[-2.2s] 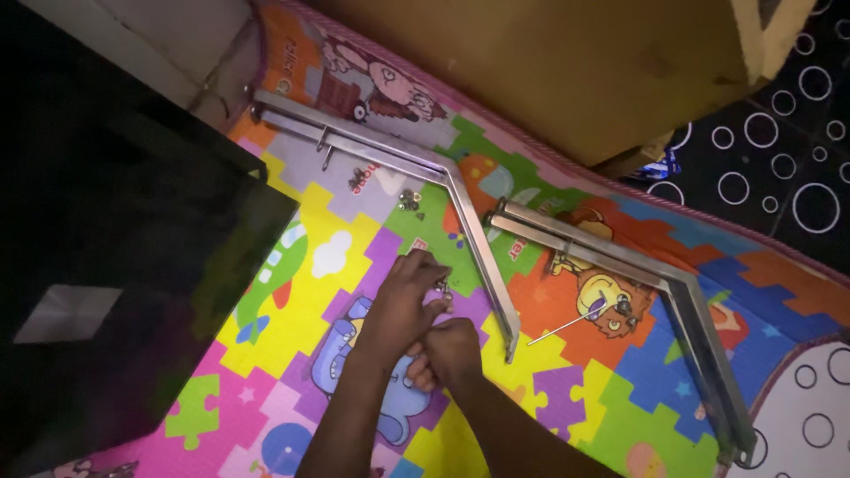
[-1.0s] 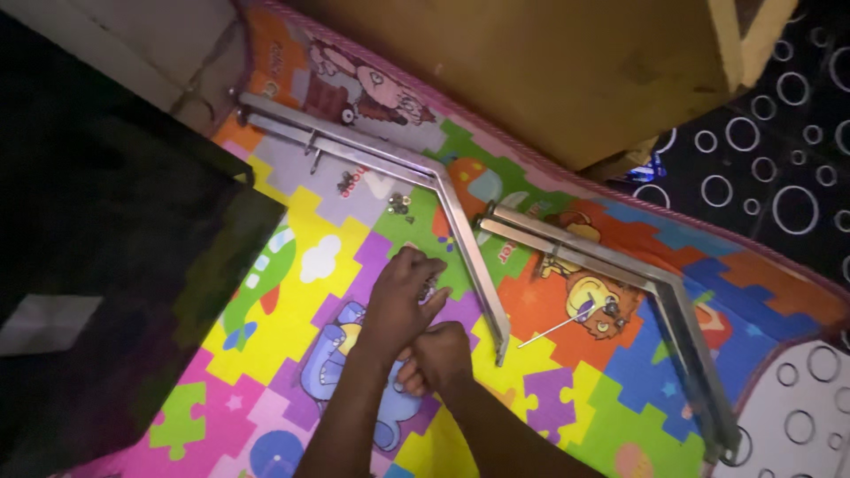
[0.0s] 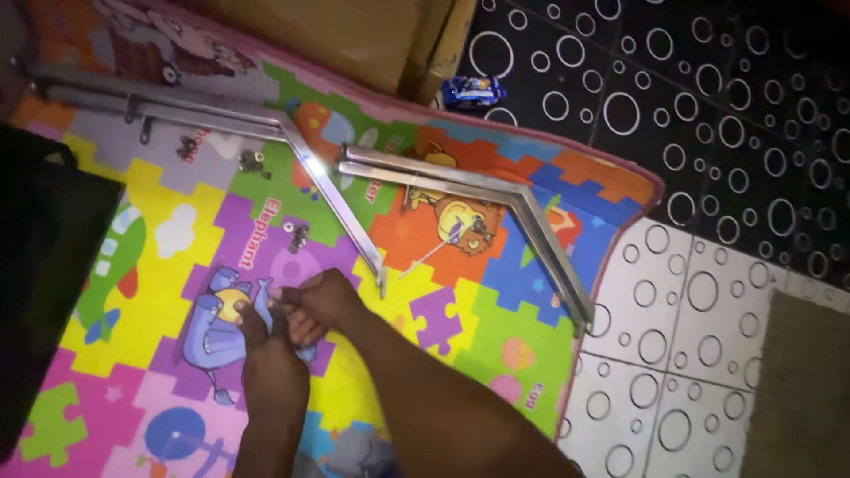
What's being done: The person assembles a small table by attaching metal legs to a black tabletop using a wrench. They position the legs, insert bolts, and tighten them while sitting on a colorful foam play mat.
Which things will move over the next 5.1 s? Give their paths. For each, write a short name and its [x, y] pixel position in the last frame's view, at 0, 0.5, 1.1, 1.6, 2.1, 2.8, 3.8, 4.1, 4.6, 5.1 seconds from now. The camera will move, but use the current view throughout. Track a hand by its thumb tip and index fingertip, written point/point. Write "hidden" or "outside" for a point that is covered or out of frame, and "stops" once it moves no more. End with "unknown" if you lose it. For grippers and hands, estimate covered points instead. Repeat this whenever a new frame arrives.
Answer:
square black glass panel with X bracket: [33, 279] [33, 279] [33, 279] [33, 279] [33, 279] outside outside outside outside outside
bent chrome table leg: [515, 198] [518, 204] [515, 213] [475, 242] [365, 332] stops
left hand: [281, 358]/[276, 304] [286, 346]/[269, 306] [288, 354]/[271, 314] [282, 361]/[270, 337] outside unknown
right hand: [276, 297]/[291, 316] [530, 236]/[543, 221] [522, 252]/[538, 248] [514, 257]/[523, 258] unknown

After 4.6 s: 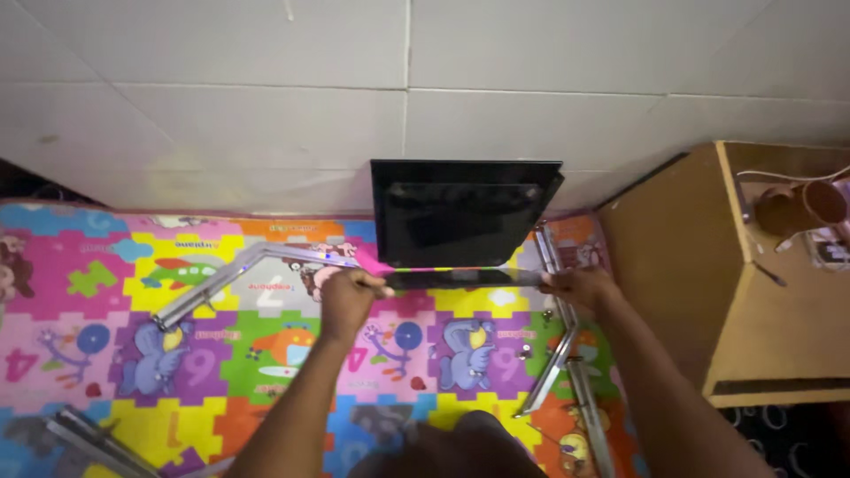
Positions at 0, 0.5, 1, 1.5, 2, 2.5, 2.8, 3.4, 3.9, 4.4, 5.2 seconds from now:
square black glass panel with X bracket: [464, 278] [465, 283] [461, 300] [436, 325] [367, 378] [251, 405] [196, 414] [127, 436] [113, 431] stops
left hand: [389, 285]/[384, 281] [381, 284]/[384, 291] [383, 320]/[387, 318] [358, 378]/[350, 363] outside/[274, 464] outside outside outside outside outside outside
right hand: [549, 287]/[549, 284] [557, 286]/[549, 289] [545, 317]/[547, 321] [519, 359]/[518, 352] [444, 380]/[445, 364] [348, 391]/[343, 368] [274, 388]/[272, 374] [203, 375]/[205, 362] [184, 373]/[185, 361] [199, 373]/[201, 357] [217, 383]/[212, 361]

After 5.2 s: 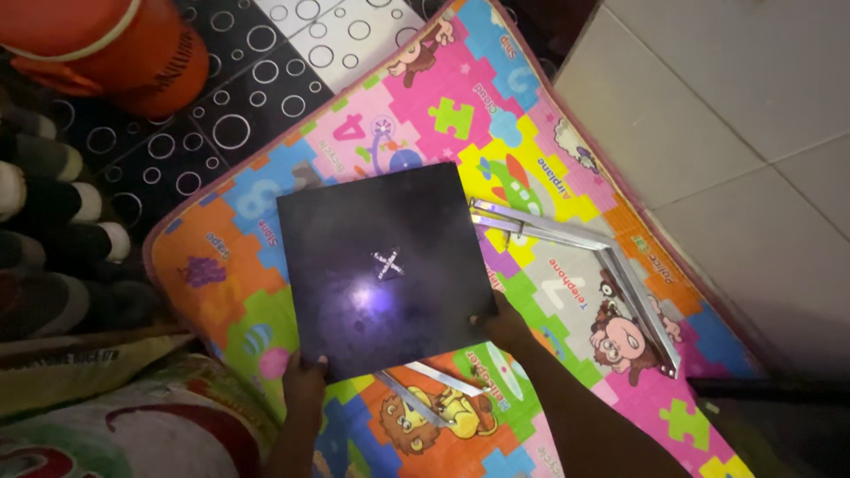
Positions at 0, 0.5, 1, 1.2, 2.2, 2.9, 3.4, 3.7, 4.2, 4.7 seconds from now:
square black glass panel with X bracket: [386, 266] [384, 270] [427, 261] stops
black glass panel with rounded corners: [786, 436] [786, 436] [786, 436] [786, 436] [783, 425] [771, 423] [738, 432] [657, 437] [587, 418] [579, 420]
right hand: [474, 321]/[483, 294] [507, 360]/[509, 344] outside outside outside outside outside outside outside outside

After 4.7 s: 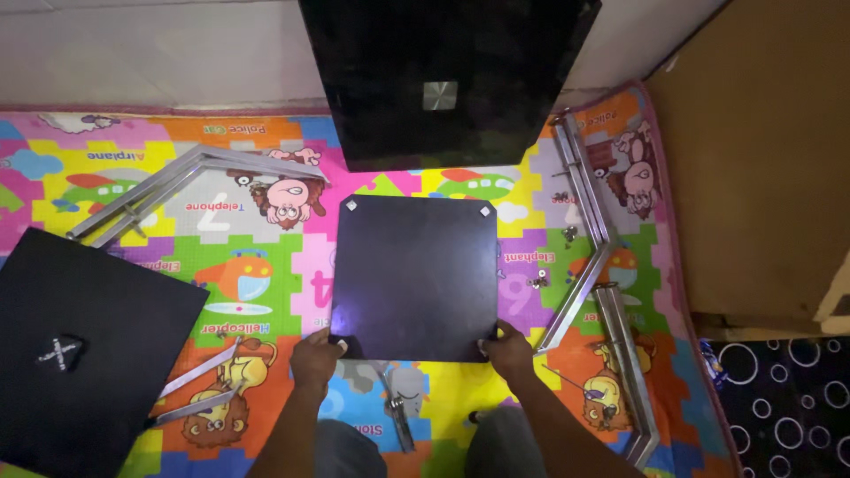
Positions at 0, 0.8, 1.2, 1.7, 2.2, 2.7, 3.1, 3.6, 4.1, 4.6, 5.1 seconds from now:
black glass panel with rounded corners: [416, 276] [417, 270] [422, 275] [425, 274] [424, 273] [414, 273] [409, 272] [424, 212] [446, 149] [449, 96] [445, 72]
left hand: [344, 345]/[328, 330] [346, 362]/[336, 323] [350, 370]/[340, 321] [352, 370]/[344, 322] [350, 372]/[339, 320] [345, 360]/[332, 336] [330, 315]/[326, 331] [321, 236]/[322, 238] [341, 145]/[345, 156] [325, 15]/[342, 67] [319, 11]/[330, 44]
right hand: [480, 343]/[490, 322] [483, 345]/[499, 315] [485, 360]/[516, 314] [487, 362]/[520, 313] [486, 361]/[517, 312] [470, 356]/[490, 319] [488, 323]/[492, 317] [543, 223]/[533, 229] [572, 125]/[559, 133] [573, 69]/[556, 77] [592, 7]/[562, 45]

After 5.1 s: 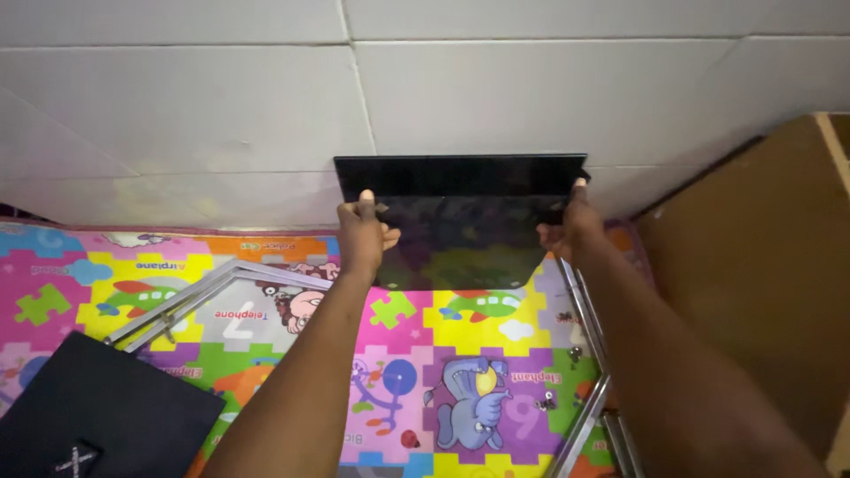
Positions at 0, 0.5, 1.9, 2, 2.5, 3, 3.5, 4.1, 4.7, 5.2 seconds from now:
square black glass panel with X bracket: [98, 425] [98, 425] outside outside outside outside [366, 414] [428, 389] [433, 381] [438, 373]
left hand: [367, 190]/[372, 208] [366, 183]/[379, 203] outside outside outside outside [323, 442]/[316, 438] [367, 426]/[355, 419] [370, 432]/[358, 424] [373, 423]/[359, 413]
right hand: [584, 179]/[562, 200] [574, 197]/[553, 202] [183, 423]/[197, 407] [173, 421]/[189, 402] [171, 439]/[168, 429] [324, 410]/[320, 415] [508, 442]/[492, 440] [523, 432]/[519, 442] stops

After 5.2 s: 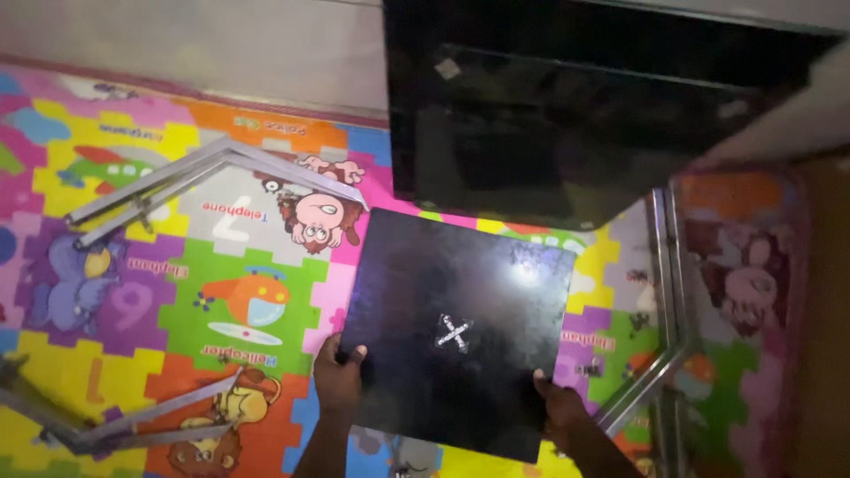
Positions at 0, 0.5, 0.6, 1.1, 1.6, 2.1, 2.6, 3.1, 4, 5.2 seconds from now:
square black glass panel with X bracket: [453, 332] [451, 339] [454, 343] [459, 351] [461, 348] [464, 341] [463, 347] [469, 354] [474, 353] [566, 437]
bent chrome table leg: [671, 436] [671, 436] [671, 436] [671, 436] [671, 436] [671, 436] [671, 436] [671, 436] [671, 436] outside
left hand: [364, 348]/[349, 333] [364, 355]/[351, 341] [365, 356]/[351, 342] [374, 377]/[343, 355] [379, 381]/[348, 353] [374, 397]/[352, 343] [362, 404]/[351, 344] [364, 399]/[354, 341] [373, 402]/[361, 356] outside
right hand: [536, 374]/[525, 387] [536, 369]/[526, 386] [540, 370]/[531, 387] [543, 372]/[542, 391] [542, 386]/[560, 401] [547, 388]/[572, 400] [539, 419]/[551, 417] [517, 466]/[567, 434] outside/[587, 443] outside

